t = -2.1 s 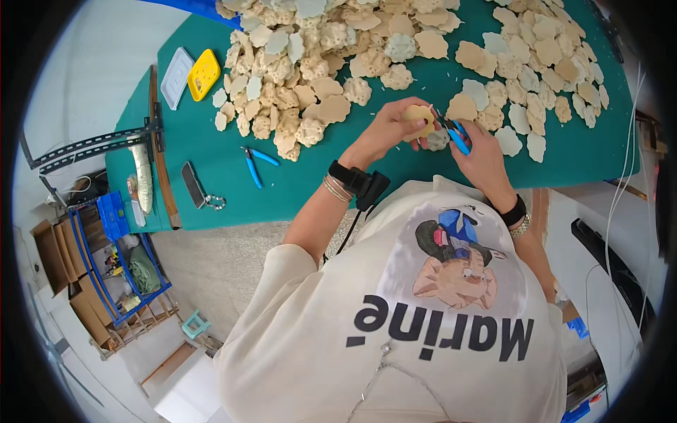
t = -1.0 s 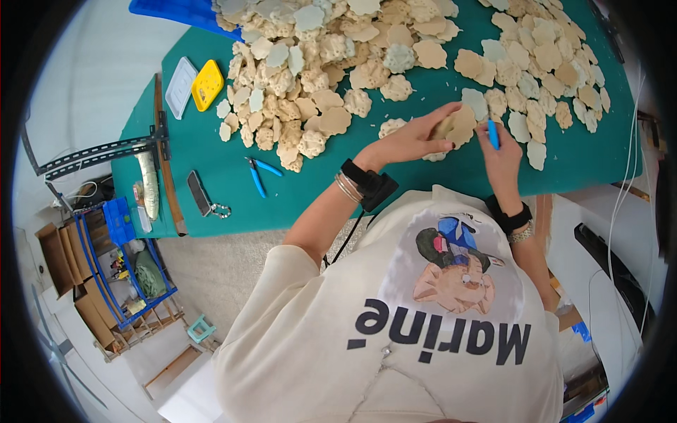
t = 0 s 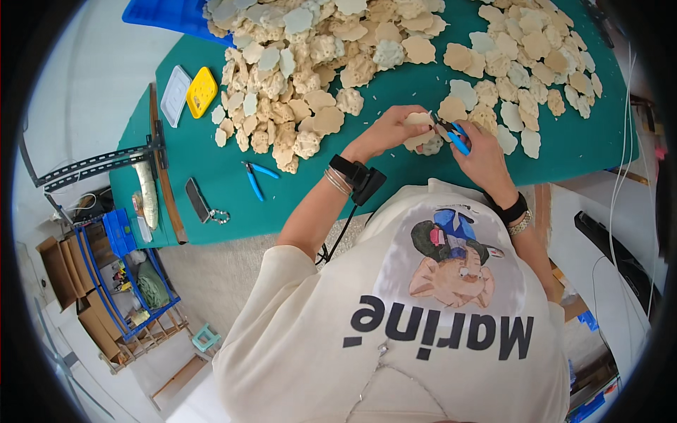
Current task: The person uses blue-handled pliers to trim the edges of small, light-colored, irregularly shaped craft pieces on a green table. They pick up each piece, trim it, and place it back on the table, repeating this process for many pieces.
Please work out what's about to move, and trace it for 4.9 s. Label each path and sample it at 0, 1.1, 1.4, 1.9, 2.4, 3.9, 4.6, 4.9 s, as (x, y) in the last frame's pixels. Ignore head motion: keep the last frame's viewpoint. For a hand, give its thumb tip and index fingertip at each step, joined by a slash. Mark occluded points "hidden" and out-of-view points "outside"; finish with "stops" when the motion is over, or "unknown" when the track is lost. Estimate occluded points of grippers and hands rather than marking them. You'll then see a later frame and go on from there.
blue-handled pliers: (453, 134) (452, 140) (476, 129) (492, 127) (455, 126) (482, 123) (469, 119) (458, 122)
cream scalloped craft piece: (419, 127) (419, 132) (427, 121) (459, 122) stops
pale green scalloped craft piece: (388, 54) (388, 54) (388, 54) (395, 76) (403, 101) (419, 140) stops
beige scalloped craft piece: (419, 50) (419, 50) (419, 50) (419, 50) (419, 50) (419, 50) (418, 81) (424, 109)
left hand: (431, 127)/(434, 126) (433, 133)/(439, 131) (445, 127)/(448, 119) (391, 73)/(396, 53) (414, 105)/(413, 93) (436, 113)/(438, 110) (429, 91)/(428, 84) (438, 113)/(441, 112)
right hand: (455, 145)/(457, 124) (460, 146)/(458, 136) (469, 129)/(474, 126) (484, 125)/(490, 122) (451, 130)/(454, 118) (475, 124)/(478, 121) (468, 126)/(473, 114) (458, 131)/(462, 114)

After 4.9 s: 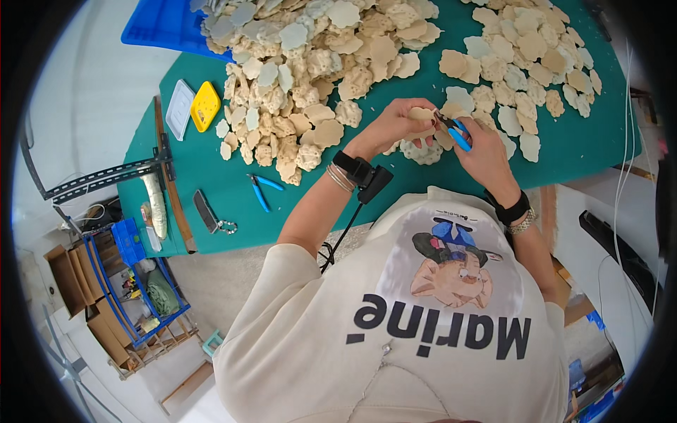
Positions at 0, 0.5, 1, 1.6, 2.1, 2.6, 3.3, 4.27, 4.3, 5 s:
blue-handled pliers: (455, 130) (457, 136) (473, 132) (476, 133) (458, 127) (458, 133) (477, 130) (460, 126) (458, 124) (445, 140)
beige scalloped craft piece: hidden hidden hidden (388, 47) (418, 121) (422, 123) (425, 125) hidden hidden hidden
cream scalloped craft piece: hidden hidden hidden hidden hidden hidden hidden (414, 119) (415, 121) (409, 138)
left hand: (434, 122)/(438, 121) (434, 131)/(439, 127) (439, 128)/(444, 124) (401, 59)/(395, 48) (431, 119)/(436, 116) (433, 128)/(440, 122) (425, 104)/(426, 100) (410, 102)/(417, 102) (410, 103)/(418, 103) (418, 133)/(420, 122)
right hand: (456, 139)/(459, 121) (460, 143)/(461, 129) (469, 135)/(471, 129) (472, 136)/(477, 128) (457, 134)/(458, 117) (464, 140)/(462, 126) (471, 133)/(473, 125) (458, 131)/(459, 119) (456, 131)/(457, 118) (450, 149)/(447, 142)

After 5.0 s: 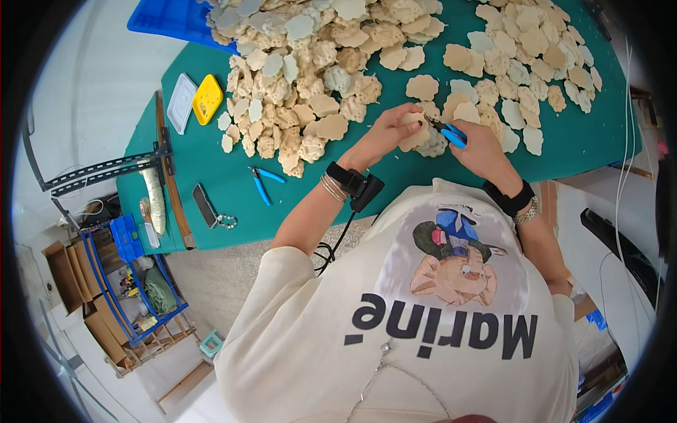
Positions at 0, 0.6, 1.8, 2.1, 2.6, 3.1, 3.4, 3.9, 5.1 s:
blue-handled pliers: (450, 132) (452, 135) (475, 131) (484, 127) (465, 119) (464, 123) (463, 124) (478, 128) (466, 129)
beige scalloped craft piece: hidden hidden (421, 78) (424, 76) (431, 112) (431, 113) (430, 114) (424, 120) hidden
left hand: (423, 124)/(425, 114) (423, 132)/(428, 122) (425, 90)/(419, 70) (430, 83)/(424, 69) (439, 107)/(445, 99) (438, 111)/(446, 103) (436, 113)/(444, 105) (434, 120)/(439, 115) (437, 109)/(439, 96)
right hand: (455, 141)/(452, 135) (457, 143)/(455, 138) (474, 136)/(476, 130) (479, 131)/(484, 123) (467, 127)/(467, 107) (470, 132)/(466, 113) (469, 131)/(466, 116) (475, 131)/(476, 126) (459, 135)/(463, 125)

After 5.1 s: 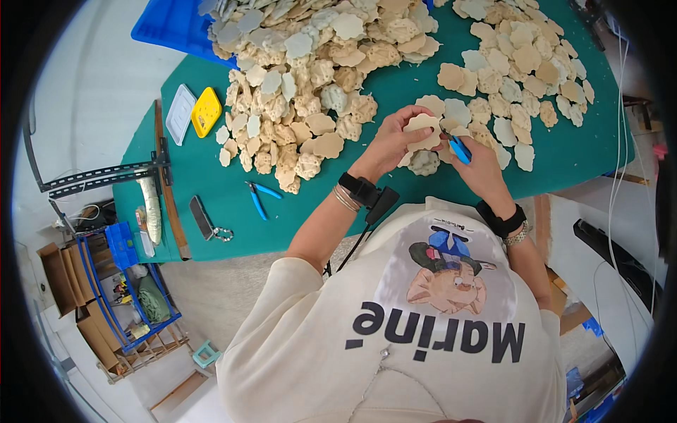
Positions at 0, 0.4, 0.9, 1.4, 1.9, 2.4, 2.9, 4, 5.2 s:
blue-handled pliers: (458, 147) (456, 147) (455, 148) (454, 149) (463, 145) (477, 160) (515, 137) (552, 108) (570, 170)
ivory scalloped craft piece: (422, 131) (423, 135) (422, 136) (420, 135) (417, 130) (399, 118) (476, 71) (467, 36) (467, 36)
left hand: (430, 129)/(433, 116) (433, 132)/(435, 121) (429, 134)/(432, 121) (429, 134)/(432, 123) (428, 138)/(429, 125) (420, 182)/(416, 124) (492, 139)/(490, 82) (445, 49)/(426, 30) (434, 56)/(425, 36)
right hand: (451, 153)/(455, 143) (454, 155)/(457, 141) (455, 154)/(455, 143) (458, 157)/(456, 141) (460, 147)/(463, 149) (469, 168)/(488, 141) (508, 146)/(530, 115) (549, 112)/(555, 97) (563, 174)/(571, 156)

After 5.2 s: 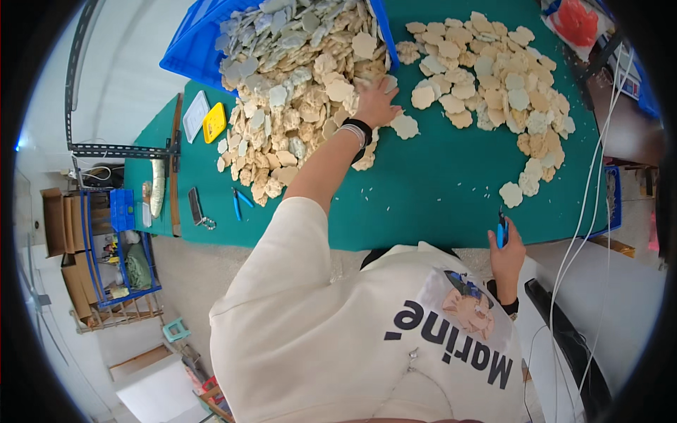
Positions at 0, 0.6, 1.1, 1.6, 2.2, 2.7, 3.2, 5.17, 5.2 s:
blue-handled pliers: (501, 231) (483, 201) (430, 184) (415, 196) (417, 190) (457, 178) (449, 172) (457, 169) (456, 170)
pale gray-green scalloped craft piece: (404, 126) (400, 125) (391, 195) (383, 206) (384, 199) (406, 181) (398, 177) stops
off-white scalloped craft piece: hidden hidden (383, 155) (383, 155) (383, 155) (383, 155) (384, 153) (429, 177) (429, 177)
left hand: (397, 110)/(394, 90) (408, 142)/(405, 125) (396, 192)/(399, 185) (387, 199)/(391, 190) (390, 192)/(394, 185) (414, 182)/(415, 177) (384, 164)/(388, 148) (396, 130)/(391, 117) (396, 129)/(391, 116)
right hand: (491, 233)/(507, 218) (473, 204)/(484, 184) (425, 194)/(428, 177) (418, 204)/(413, 187) (420, 193)/(416, 183) (450, 182)/(453, 178) (442, 178)/(447, 166) (451, 173)/(457, 167) (450, 173)/(456, 166)

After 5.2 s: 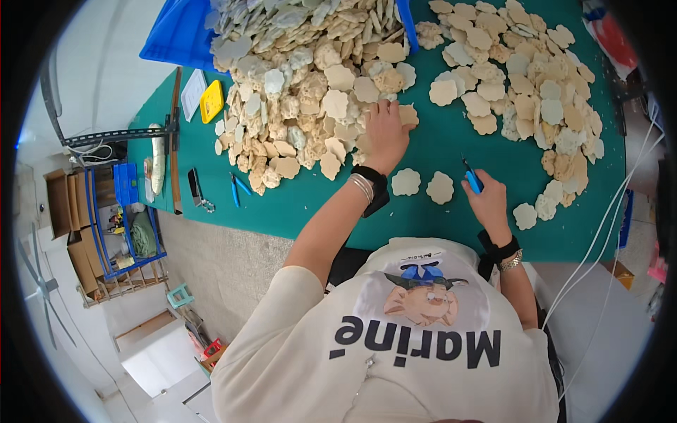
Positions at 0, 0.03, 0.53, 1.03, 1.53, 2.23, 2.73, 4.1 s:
blue-handled pliers: (472, 179) (470, 179) (451, 177) (442, 188) (443, 189) (453, 180) (417, 195) (441, 187)
tan scalloped craft piece: (406, 116) (407, 116) (420, 168) (411, 186) (412, 185) (433, 198) stops
cream embossed craft piece: (365, 163) (365, 163) (365, 163) (365, 163) (365, 163) (367, 160) (384, 200) (386, 201)
tan scalloped craft piece: (370, 145) (370, 145) (370, 145) (370, 145) (370, 145) (370, 145) (370, 145) (381, 159)
left hand: (408, 125)/(403, 111) (408, 123)/(404, 109) (420, 163)/(422, 155) (419, 185)/(425, 173) (419, 185)/(426, 175) (380, 162)/(357, 156) (386, 193)/(394, 182) (381, 189)/(386, 174)
right hand: (464, 182)/(472, 175) (463, 182)/(471, 174) (446, 184)/(453, 167) (439, 198)/(444, 179) (437, 199)/(445, 189) (441, 185)/(449, 174) (412, 209)/(413, 188) (434, 193)/(439, 180)

